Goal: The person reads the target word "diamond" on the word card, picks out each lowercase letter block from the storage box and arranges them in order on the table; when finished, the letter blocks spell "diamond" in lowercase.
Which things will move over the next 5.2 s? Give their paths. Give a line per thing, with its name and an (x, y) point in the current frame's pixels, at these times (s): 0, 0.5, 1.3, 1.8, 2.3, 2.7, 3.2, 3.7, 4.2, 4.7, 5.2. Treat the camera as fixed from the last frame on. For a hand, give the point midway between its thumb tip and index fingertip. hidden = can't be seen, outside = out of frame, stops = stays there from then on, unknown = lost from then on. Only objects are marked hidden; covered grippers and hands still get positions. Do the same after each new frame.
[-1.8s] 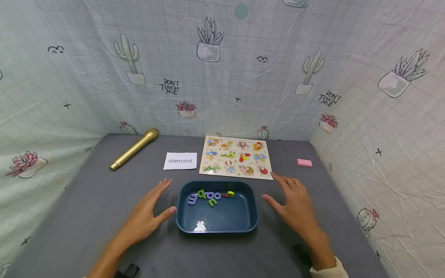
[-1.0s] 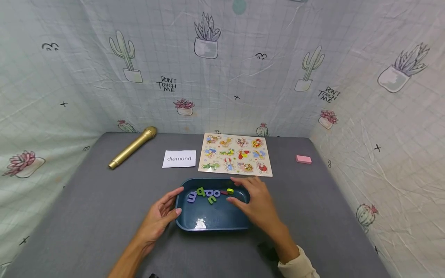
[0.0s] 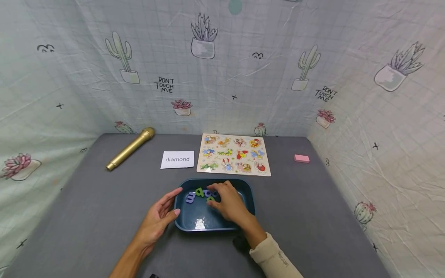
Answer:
purple letter d block: (207, 193) (208, 195) (208, 201) (211, 203) (210, 207) (210, 207) (208, 198) (218, 188) (243, 179) (260, 180) (260, 184)
green letter n block: (210, 199) (210, 199) (204, 206) stops
right hand: (205, 196) (206, 198) (205, 202) (205, 204) (206, 208) (207, 208) (206, 199) (215, 189) (240, 179) (258, 180) (259, 185)

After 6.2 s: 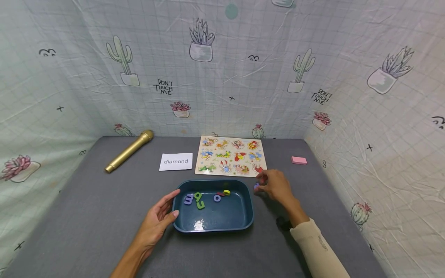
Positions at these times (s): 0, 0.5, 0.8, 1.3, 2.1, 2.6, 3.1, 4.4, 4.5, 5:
red letter i block: (221, 194) (221, 194) (221, 194) (221, 194) (221, 198) (220, 200) (220, 201) (246, 187) (250, 186) (263, 187)
right hand: (255, 184) (244, 178) (231, 184) (217, 195) (219, 199) (217, 201) (217, 202) (245, 187) (249, 186) (263, 186)

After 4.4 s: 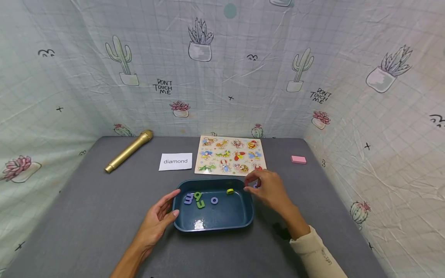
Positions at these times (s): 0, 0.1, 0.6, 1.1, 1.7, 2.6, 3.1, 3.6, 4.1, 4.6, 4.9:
red letter i block: (245, 186) (249, 185) (263, 186) (263, 187) (263, 187) hidden hidden hidden (263, 186) stops
yellow letter a block: (230, 191) (230, 191) (230, 191) (230, 191) (230, 191) (230, 191) (230, 191) (230, 191) (229, 191) (226, 196) (224, 200)
right hand: (244, 186) (248, 185) (262, 185) (263, 188) (262, 188) (251, 181) (235, 189) (228, 193) (228, 193) (225, 195) (224, 197)

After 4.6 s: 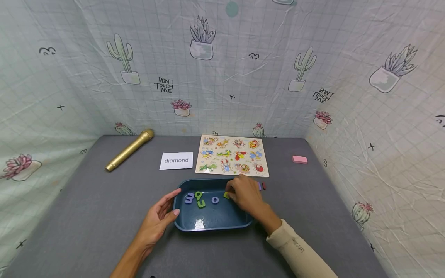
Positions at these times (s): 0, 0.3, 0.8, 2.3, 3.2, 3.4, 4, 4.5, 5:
yellow letter a block: (227, 195) (224, 199) (224, 201) (222, 202) (222, 201) (221, 203) (220, 203) (220, 198) (229, 187)
right hand: (225, 195) (225, 196) (223, 201) (218, 204) (219, 203) (220, 206) (217, 203) (219, 201) (228, 190)

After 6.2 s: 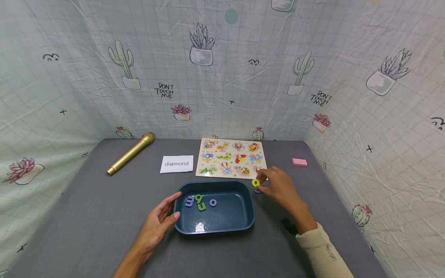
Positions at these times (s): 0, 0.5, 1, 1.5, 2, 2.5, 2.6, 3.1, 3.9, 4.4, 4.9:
yellow letter a block: (256, 183) (267, 184) (273, 187) stops
right hand: (256, 186) (268, 187) (274, 190) (272, 190) (269, 190) (267, 187) (265, 185) (251, 180) (217, 196) (206, 201) (197, 204)

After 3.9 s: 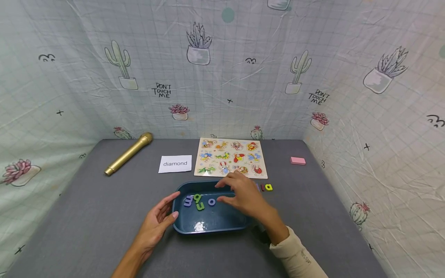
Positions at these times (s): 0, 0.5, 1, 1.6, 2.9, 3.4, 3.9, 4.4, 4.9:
purple letter m block: (188, 201) (188, 201) (188, 201) (187, 201) (193, 206) stops
right hand: (215, 195) (205, 201) (195, 204) (186, 207) (189, 210) (188, 214) (189, 212) stops

